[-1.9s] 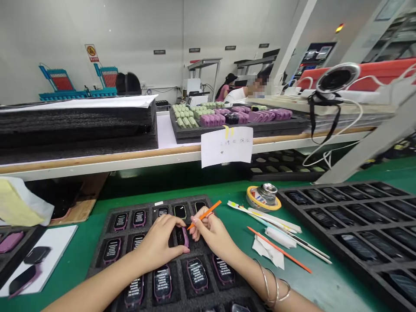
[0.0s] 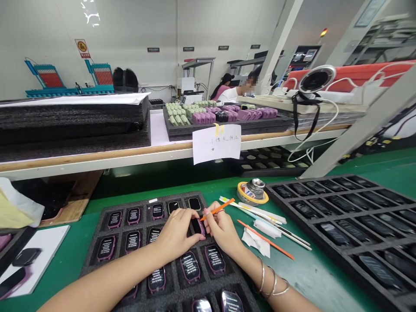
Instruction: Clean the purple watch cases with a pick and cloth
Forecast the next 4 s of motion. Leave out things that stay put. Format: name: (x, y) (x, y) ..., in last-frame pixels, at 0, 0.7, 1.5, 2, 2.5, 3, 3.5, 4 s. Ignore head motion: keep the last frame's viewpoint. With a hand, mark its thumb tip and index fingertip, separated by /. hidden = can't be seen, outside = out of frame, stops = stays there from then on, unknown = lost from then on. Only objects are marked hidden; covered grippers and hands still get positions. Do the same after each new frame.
orange pick: (217, 209) (219, 210) (206, 249) (249, 224) (240, 243) (234, 246) (244, 246) outside
purple watch case: (190, 265) (186, 272) (184, 272) hidden hidden hidden hidden (182, 276)
purple watch case: (215, 258) (215, 258) (215, 261) (215, 263) (207, 268) (205, 264) (211, 268) (211, 268)
purple watch case: (202, 307) (202, 307) (202, 307) (202, 307) (202, 307) (202, 307) (202, 307) outside
left hand: (203, 237)/(200, 220) (198, 285)/(192, 267) (187, 287)/(186, 253) (218, 273)/(219, 256) (213, 279)/(213, 263) (206, 278)/(206, 251) outside/(206, 311) outside
right hand: (202, 209)/(200, 213) (201, 211)/(200, 215) (190, 253)/(194, 264) (229, 219)/(224, 225) (222, 240)/(219, 249) (217, 244)/(216, 259) (226, 242)/(222, 251) outside

